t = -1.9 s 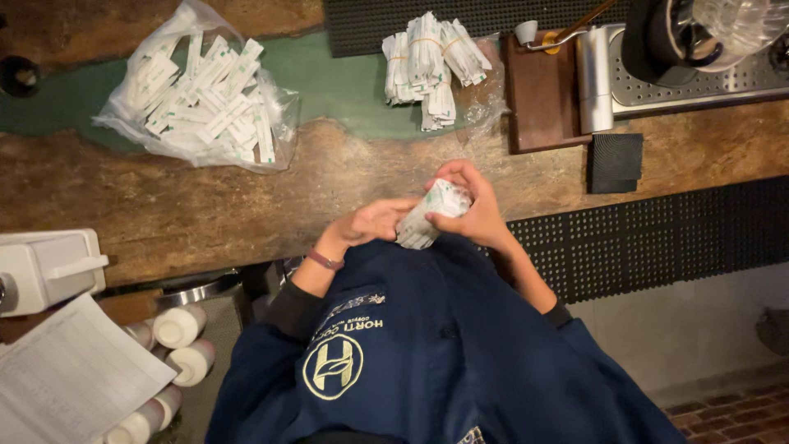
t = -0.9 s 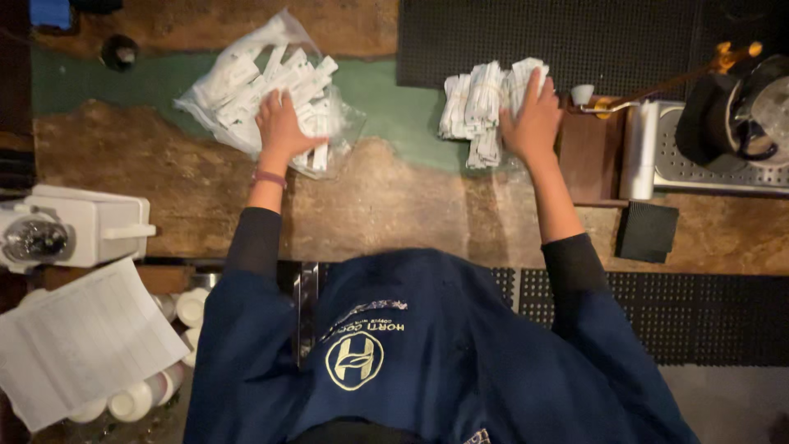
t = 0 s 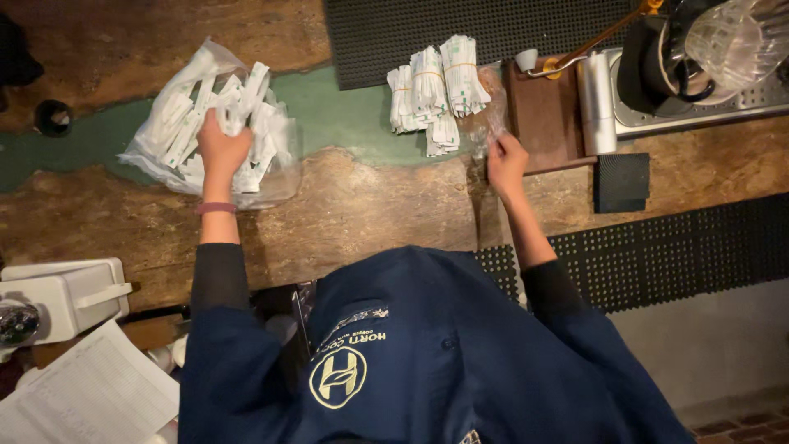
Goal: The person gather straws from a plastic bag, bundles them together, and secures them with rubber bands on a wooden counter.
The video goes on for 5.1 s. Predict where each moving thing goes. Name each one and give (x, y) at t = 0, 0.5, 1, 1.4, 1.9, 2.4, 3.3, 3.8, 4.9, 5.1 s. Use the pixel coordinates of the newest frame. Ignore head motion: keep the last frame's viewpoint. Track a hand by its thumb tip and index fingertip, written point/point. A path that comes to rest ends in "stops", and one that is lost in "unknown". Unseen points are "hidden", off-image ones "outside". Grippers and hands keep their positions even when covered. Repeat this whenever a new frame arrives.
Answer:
loose bunch of white wrapped straws: (232, 113) (268, 157) (347, 183) (320, 198) (314, 212) (312, 214) (305, 209) (298, 217) (351, 211) (375, 195)
left hand: (247, 127)/(228, 112) (262, 152)/(243, 126) (346, 190)/(335, 166) (325, 201)/(325, 184) (316, 219)/(306, 199) (319, 222)/(299, 208) (311, 217)/(294, 205) (308, 225)/(294, 217) (345, 206)/(351, 202) (307, 202)/(313, 202)
right hand: (491, 139)/(495, 139) (500, 147)/(499, 147) (505, 184)/(518, 176) (434, 191)/(434, 184) (368, 192)/(366, 180) (346, 192)/(352, 179) (338, 193)/(340, 179) (320, 180)/(316, 164) (354, 203)/(352, 197) (369, 187)/(375, 183)

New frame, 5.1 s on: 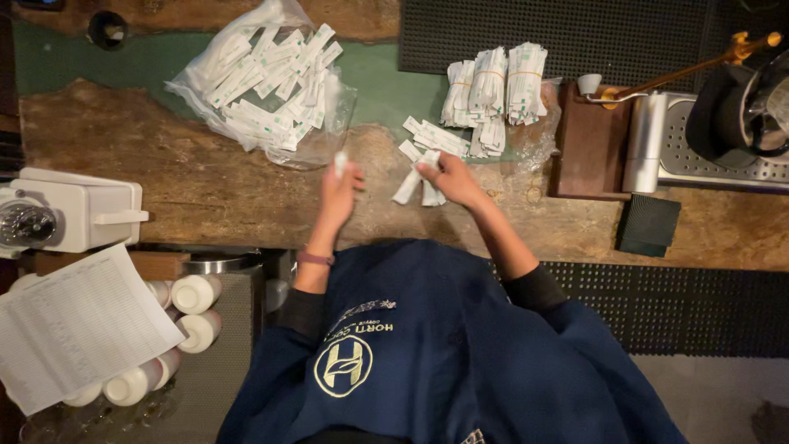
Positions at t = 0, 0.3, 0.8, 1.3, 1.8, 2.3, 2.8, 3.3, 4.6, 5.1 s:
loose bunch of white wrapped straws: (422, 178) (430, 162) (441, 174) (441, 174) (441, 174) (441, 174) (405, 152) (393, 166) (433, 170) (427, 176)
left hand: (351, 167)/(355, 169) (309, 97)/(299, 95) (321, 119)/(311, 108) (402, 139)/(397, 119) (327, 124)/(307, 104) (273, 99)/(253, 78) (410, 152)/(422, 140) (402, 167)/(411, 164) (403, 179)/(416, 178) (421, 203)/(424, 197)
right hand: (417, 168)/(422, 166) (431, 174)/(450, 141) (468, 201)/(479, 187) (471, 203)/(478, 189) (468, 209)/(475, 199) (464, 208)/(469, 199) (424, 192)/(435, 166) (442, 175)/(436, 180) (442, 162)/(447, 155) (436, 168)/(433, 176)

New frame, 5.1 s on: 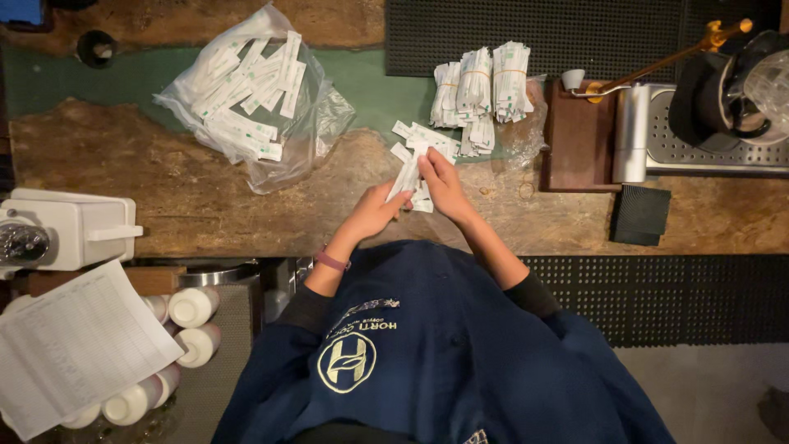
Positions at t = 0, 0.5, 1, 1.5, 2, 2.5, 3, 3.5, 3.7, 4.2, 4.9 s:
loose bunch of white wrapped straws: (412, 170) (415, 167) (415, 167) (415, 167) (415, 167) (412, 168) (404, 171) (392, 166) (395, 157) (376, 155) (410, 214)
left hand: (407, 196)/(410, 191) (330, 126)/(327, 119) (286, 97)/(281, 83) (378, 155)/(373, 146) (270, 92)/(264, 82) (371, 192)/(366, 191) (385, 188)/(383, 178) (400, 190)/(399, 176) (400, 170)/(390, 169) (385, 153)/(380, 142) (414, 207)/(430, 204)
right hand: (419, 161)/(417, 169) (433, 169)/(439, 162) (424, 181)/(427, 175) (441, 174)/(444, 171) (451, 184)/(453, 180) (426, 216)/(441, 215) (409, 174)/(423, 151) (403, 184)/(411, 166) (400, 179)/(401, 168) (395, 177)/(392, 161) (400, 173)/(386, 187)

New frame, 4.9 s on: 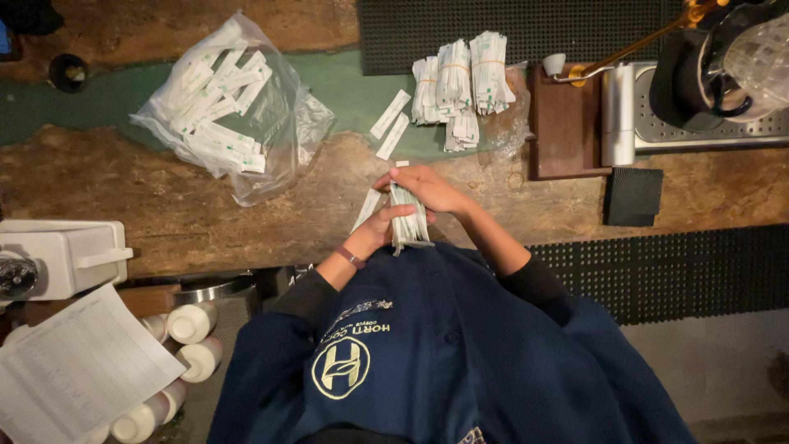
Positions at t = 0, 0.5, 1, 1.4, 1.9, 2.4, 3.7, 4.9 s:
loose bunch of white wrapped straws: (408, 213) (402, 203) (336, 199) (344, 206) (366, 196) (330, 140) (324, 206) (417, 227)
left hand: (411, 206)/(427, 201) (412, 198)/(422, 188) (345, 208)/(355, 192) (364, 225)/(356, 213) (366, 215)/(358, 201) (339, 138)/(341, 123) (345, 212)/(338, 193) (421, 225)/(435, 219)
right hand: (394, 173)/(382, 188) (415, 240)/(411, 225) (391, 185)/(416, 165) (398, 179)/(414, 160) (407, 186)/(410, 177) (389, 217)/(394, 201) (402, 148)/(389, 120) (416, 178)/(405, 150)

